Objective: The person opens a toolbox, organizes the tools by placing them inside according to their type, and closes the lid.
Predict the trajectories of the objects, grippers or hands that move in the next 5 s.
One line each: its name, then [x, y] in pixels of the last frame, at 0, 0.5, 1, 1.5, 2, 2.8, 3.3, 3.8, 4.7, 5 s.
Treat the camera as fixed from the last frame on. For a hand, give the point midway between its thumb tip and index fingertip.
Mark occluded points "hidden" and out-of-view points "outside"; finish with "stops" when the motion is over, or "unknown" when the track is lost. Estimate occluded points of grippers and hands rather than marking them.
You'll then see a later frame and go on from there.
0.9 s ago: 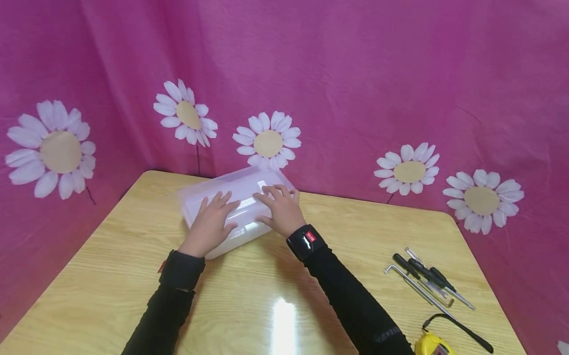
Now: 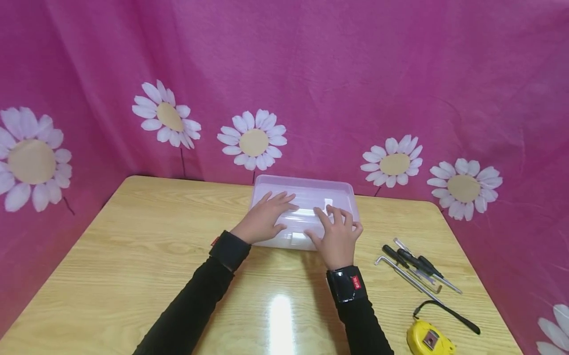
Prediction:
left hand: [296, 216] [276, 207] stops
right hand: [312, 216] [311, 231] [303, 237] [301, 239] [302, 239] [302, 241] [300, 256] [298, 256] [350, 222] [353, 225]

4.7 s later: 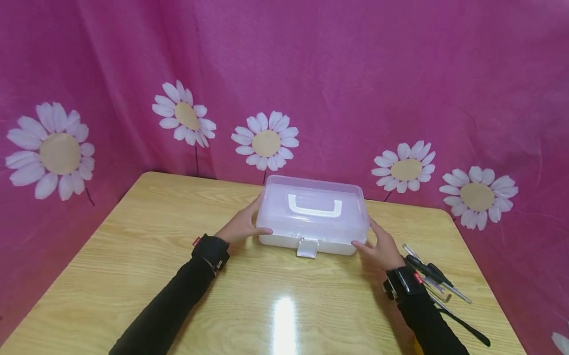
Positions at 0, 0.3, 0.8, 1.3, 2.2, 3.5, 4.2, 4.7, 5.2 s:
translucent plastic toolbox: [313, 215] [311, 223] [309, 227] [305, 241] [303, 253] [300, 262] [268, 266] [255, 259] [254, 257]
left hand: [273, 207] [269, 199] [255, 191] [255, 197] [257, 197] [256, 214] [229, 219] [218, 214] [251, 229]
right hand: [360, 226] [362, 228] [369, 221] [372, 215] [366, 207] [351, 223] [328, 226] [315, 220] [358, 205]

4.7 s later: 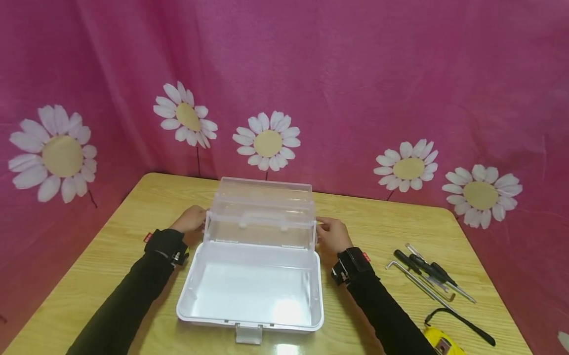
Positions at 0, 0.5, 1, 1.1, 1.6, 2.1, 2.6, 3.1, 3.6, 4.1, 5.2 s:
long black-handled screwdriver: [428, 269] [428, 269] [428, 269] [428, 269] [428, 269] [424, 265] [416, 258] [413, 251] [409, 238] [385, 203] [271, 192]
left hand: [220, 214] [253, 230] [288, 313] [281, 313] [280, 333] [281, 322] [282, 322] [260, 291] [220, 244] [242, 258] [241, 261]
right hand: [318, 220] [360, 205] [426, 211] [432, 213] [441, 224] [417, 257] [413, 258] [405, 250] [401, 234] [378, 199] [290, 189]

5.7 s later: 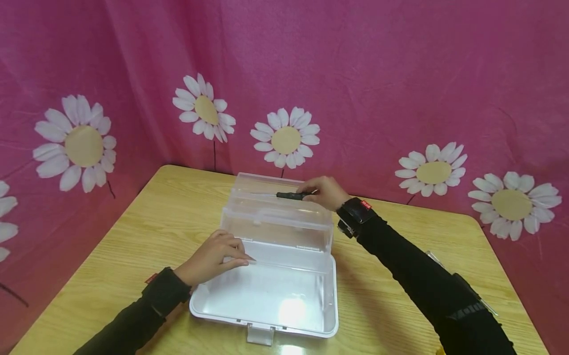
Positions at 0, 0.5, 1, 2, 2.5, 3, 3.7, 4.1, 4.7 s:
small silver wrench: [435, 259] [435, 259] [435, 259] [435, 254] [426, 243] [375, 185] [257, 176] [243, 181] hidden
right hand: [303, 196] [310, 194] [399, 209] [428, 252] [423, 241] [373, 188] [264, 178] [254, 184] unknown

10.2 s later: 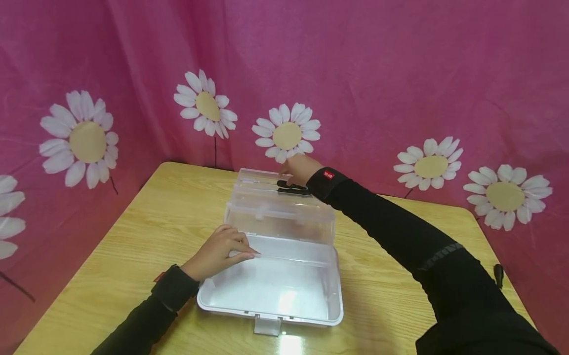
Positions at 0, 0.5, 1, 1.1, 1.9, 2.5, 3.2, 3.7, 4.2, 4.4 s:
short black-handled screwdriver: [499, 277] [499, 277] [499, 277] [499, 277] [499, 277] [499, 277] [502, 263] [460, 242] [419, 222] [388, 197]
right hand: [288, 179] [318, 179] [379, 205] [396, 216] [433, 268] [450, 268] [491, 258] unknown

